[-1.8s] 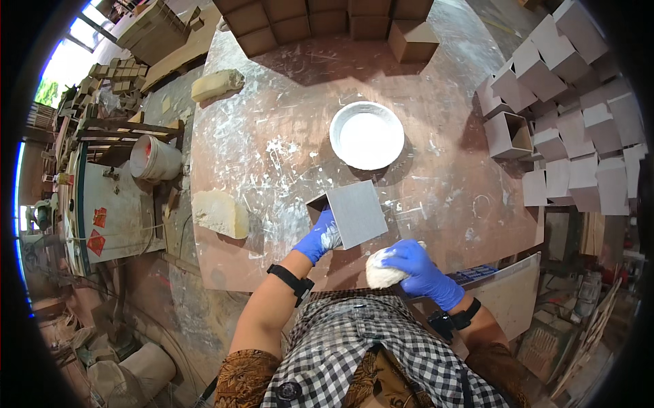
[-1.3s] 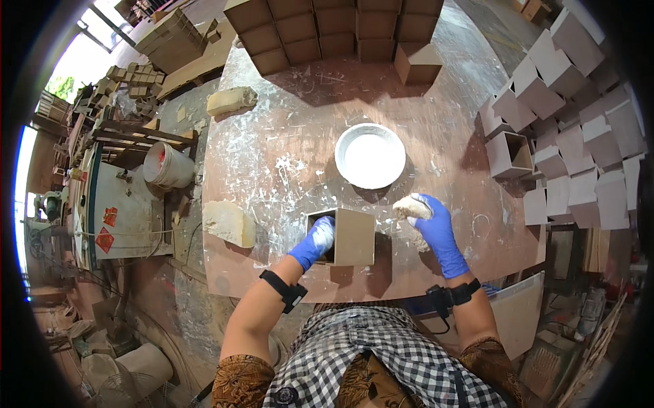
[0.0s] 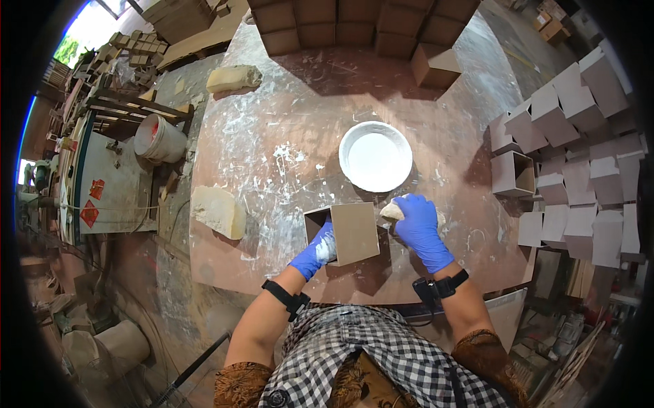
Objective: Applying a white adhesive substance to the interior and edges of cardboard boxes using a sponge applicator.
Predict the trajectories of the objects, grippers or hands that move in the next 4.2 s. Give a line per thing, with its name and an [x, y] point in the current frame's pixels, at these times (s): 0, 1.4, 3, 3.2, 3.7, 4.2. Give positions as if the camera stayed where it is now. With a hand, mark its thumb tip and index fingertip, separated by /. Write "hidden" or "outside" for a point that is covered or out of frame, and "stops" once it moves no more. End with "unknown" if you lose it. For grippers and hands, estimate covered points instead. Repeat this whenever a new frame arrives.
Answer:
white-coated open box: [345, 234] [345, 229] [357, 225] [342, 216] [351, 224] [340, 228]
white applicator sponge: [394, 211] [365, 204] [349, 200] [344, 237] [386, 203] [369, 242]
left hand: [354, 229]/[359, 219] [350, 214]/[363, 220] [366, 210]/[377, 211] [366, 229]/[371, 223] [358, 218]/[368, 216] [353, 227]/[360, 218]
right hand: [401, 215]/[397, 199] [379, 210]/[367, 198] [359, 208]/[346, 195] [359, 242]/[342, 232] [388, 210]/[388, 190] [383, 244]/[370, 233]

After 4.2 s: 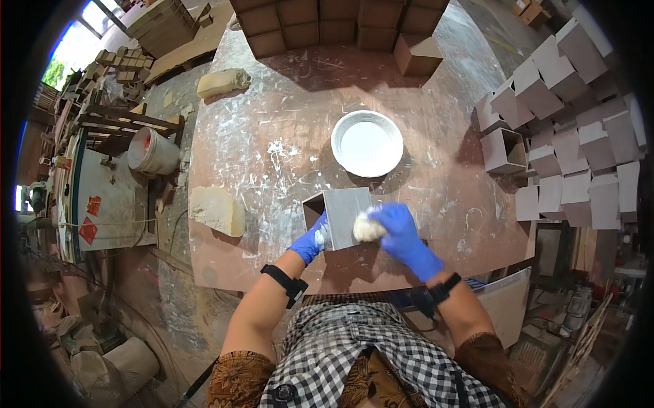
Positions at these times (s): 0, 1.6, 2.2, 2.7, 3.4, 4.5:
white-coated open box: [339, 217] [347, 216] [348, 211] [346, 234] [358, 224] [356, 226]
white applicator sponge: [369, 226] [388, 251] [377, 270] [396, 244] [390, 203] [382, 254]
left hand: [352, 215]/[358, 206] [342, 197]/[359, 207] [343, 197]/[360, 204] [355, 232]/[365, 223] [363, 216]/[371, 215] [359, 214]/[370, 217]
right hand: [383, 228]/[369, 216] [391, 260]/[389, 243] [383, 269]/[378, 257] [403, 251]/[402, 236] [395, 215]/[393, 199] [382, 252]/[380, 240]

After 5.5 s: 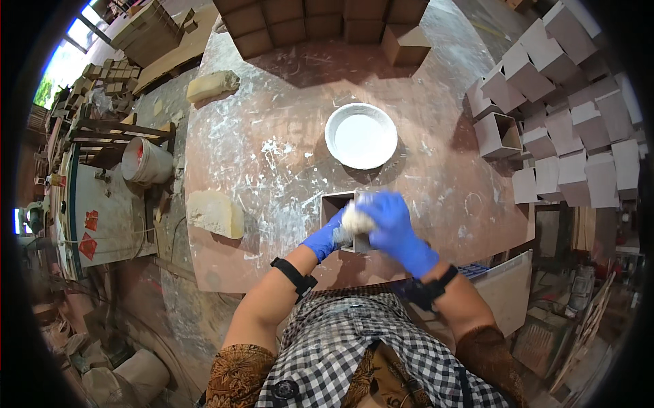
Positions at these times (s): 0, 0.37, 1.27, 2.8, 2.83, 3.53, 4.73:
white-coated open box: [353, 221] [363, 214] [370, 210] [356, 222] [357, 222] [332, 204] [247, 273]
white applicator sponge: [358, 217] [366, 247] [377, 249] [374, 197] [370, 192] [416, 207] [410, 212]
left hand: [364, 219]/[372, 215] [368, 210]/[380, 211] [377, 234]/[382, 210] [362, 211]/[372, 211] [362, 209]/[373, 210] [330, 227]/[335, 216] [257, 287]/[253, 278]
right hand: [365, 221]/[359, 204] [376, 253]/[364, 239] [388, 251]/[377, 234] [380, 213]/[377, 194] [374, 198]/[372, 177] [419, 215]/[422, 196] [223, 226]/[217, 191]

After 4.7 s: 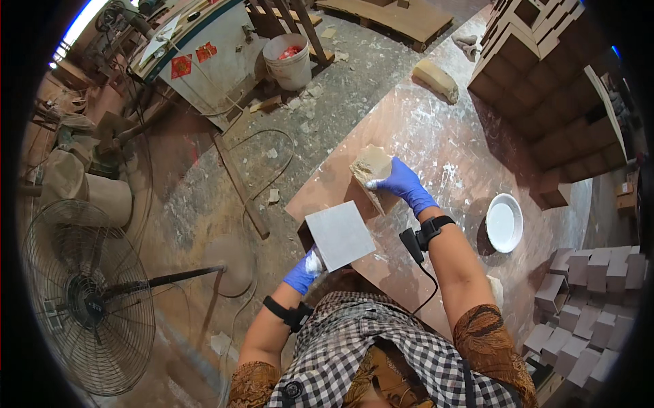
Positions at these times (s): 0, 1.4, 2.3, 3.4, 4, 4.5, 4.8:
white-coated open box: [338, 236] [380, 219] [405, 231] [419, 232] [414, 233] [414, 232] [415, 226]
yellow sponge block: [374, 176] [412, 247] [424, 283] [463, 223] [466, 206] [482, 226] [437, 270]
left hand: [335, 254]/[339, 244] [384, 240]/[389, 232] [412, 226]/[419, 227] [429, 223]/[434, 225] [423, 223]/[430, 228] stops
right hand: [368, 187]/[381, 155] [418, 255]/[426, 229] [432, 277]/[441, 256] [462, 238]/[479, 217] [459, 222]/[480, 202] [469, 241]/[495, 220] [438, 277]/[450, 255]

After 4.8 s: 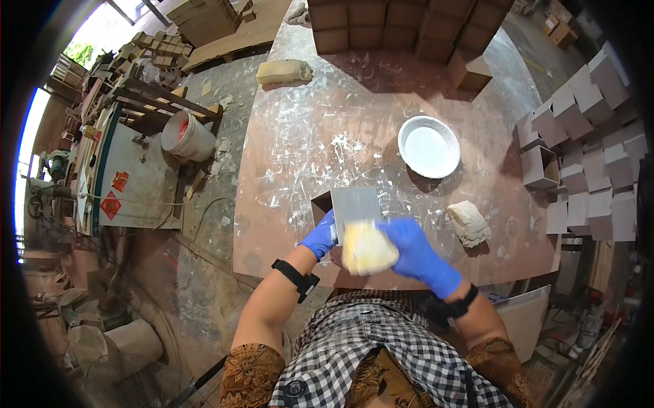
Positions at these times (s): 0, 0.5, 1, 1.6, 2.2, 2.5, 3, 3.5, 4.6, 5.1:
white-coated open box: [347, 210] [355, 218] [357, 215] [358, 215] [358, 214] [357, 210] [356, 221] [361, 206] [372, 185] [516, 128]
yellow sponge block: [368, 248] [379, 194] [397, 186] [393, 180] [395, 185] [375, 258] [395, 186] [385, 269] [413, 230] [432, 207]
left hand: [348, 206]/[359, 204] [362, 207]/[370, 202] [357, 205]/[368, 205] [364, 208]/[372, 204] [364, 210]/[371, 206] [364, 218]/[367, 214] [368, 222]/[375, 216] [364, 200]/[369, 203] [362, 165]/[369, 167] [523, 106]/[519, 114]
right hand: [379, 250]/[374, 225] [391, 212]/[395, 177] [393, 210]/[407, 169] [391, 208]/[406, 165] [394, 208]/[412, 168] [383, 269]/[380, 234] [401, 205]/[421, 166] [393, 268]/[391, 232] [412, 251]/[429, 213] [445, 227]/[456, 198]

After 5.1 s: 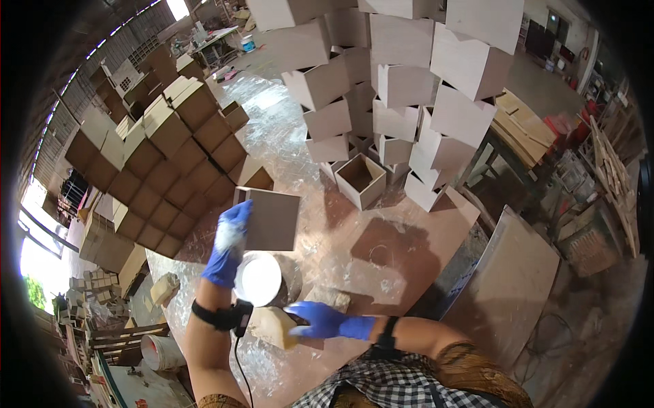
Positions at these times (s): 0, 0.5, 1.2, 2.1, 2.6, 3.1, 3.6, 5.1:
white-coated open box: [268, 219] [347, 167] [351, 165] [359, 162] stops
white applicator sponge: [328, 300] [328, 300] [328, 300] [328, 300] [324, 298] [344, 303] [362, 294] [308, 302]
yellow sponge block: [274, 326] [272, 316] [272, 316] [274, 320] [280, 316] [233, 351] [246, 351] [246, 351]
plain brown box: [254, 176] [254, 176] [254, 176] [254, 176] [254, 176] [254, 176] [254, 176] [255, 331]
left hand: [251, 203]/[261, 206] [370, 163]/[370, 164] [378, 146]/[372, 153] [295, 326]/[288, 314] [280, 334]/[270, 312] [232, 366]/[224, 353] [226, 203]/[221, 199] [243, 342]/[242, 335]
right hand: [295, 331]/[291, 301] [424, 277]/[420, 274] [419, 289]/[416, 283] [375, 287]/[370, 280] [330, 314]/[322, 283] [340, 303]/[345, 281] [367, 287]/[363, 279] [307, 300]/[303, 287]

